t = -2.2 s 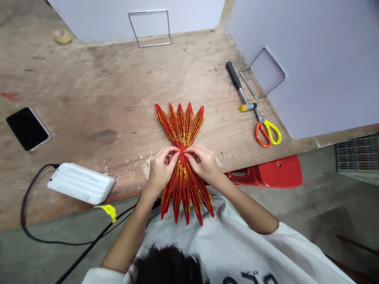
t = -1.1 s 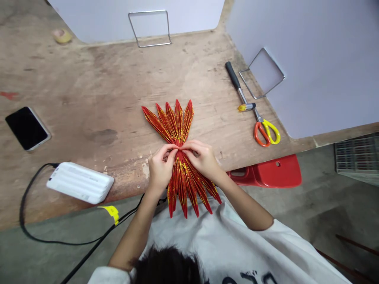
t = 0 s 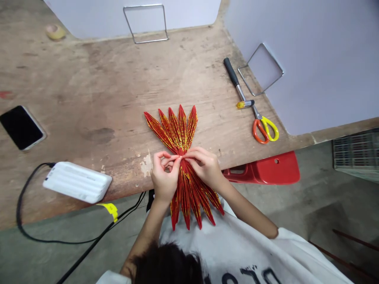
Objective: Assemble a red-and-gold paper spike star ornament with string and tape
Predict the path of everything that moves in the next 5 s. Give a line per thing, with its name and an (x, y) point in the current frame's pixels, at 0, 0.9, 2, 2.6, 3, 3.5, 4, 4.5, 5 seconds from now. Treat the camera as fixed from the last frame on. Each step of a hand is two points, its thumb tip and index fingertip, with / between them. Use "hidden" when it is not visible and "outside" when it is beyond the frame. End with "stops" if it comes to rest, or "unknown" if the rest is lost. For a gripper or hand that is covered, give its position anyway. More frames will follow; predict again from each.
left hand: (181, 159)/(170, 158) (178, 161)/(171, 156) (182, 155)/(178, 147) (182, 154)/(180, 155) (180, 155)/(179, 156) (180, 154)/(181, 154) (182, 154)/(183, 154) (176, 159)/(180, 154) (179, 160)/(180, 157)

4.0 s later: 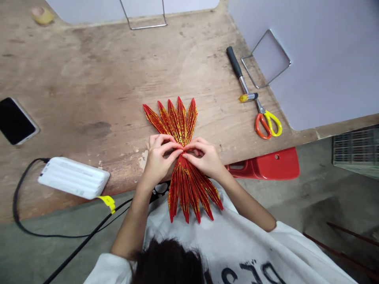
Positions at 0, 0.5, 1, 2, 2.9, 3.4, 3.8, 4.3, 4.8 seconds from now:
red-and-gold folded paper spike bundle: (183, 155) (182, 155) (183, 155) (190, 152) (190, 152) (191, 152) (191, 153) (186, 153) (185, 160)
thin red string: (183, 150) (182, 150) (182, 151) (190, 147) (191, 146) (192, 145) (189, 143) (153, 136) hidden
left hand: (181, 150)/(183, 149) (175, 155)/(179, 149) (178, 155)/(179, 153) unknown
right hand: (183, 155)/(182, 152) (186, 156)/(187, 156) (186, 153)/(187, 154) (193, 149)/(195, 148) (195, 150)/(195, 150) (200, 148)/(198, 144) (205, 146)/(208, 144) (210, 144)/(214, 143) (233, 148)/(242, 139)

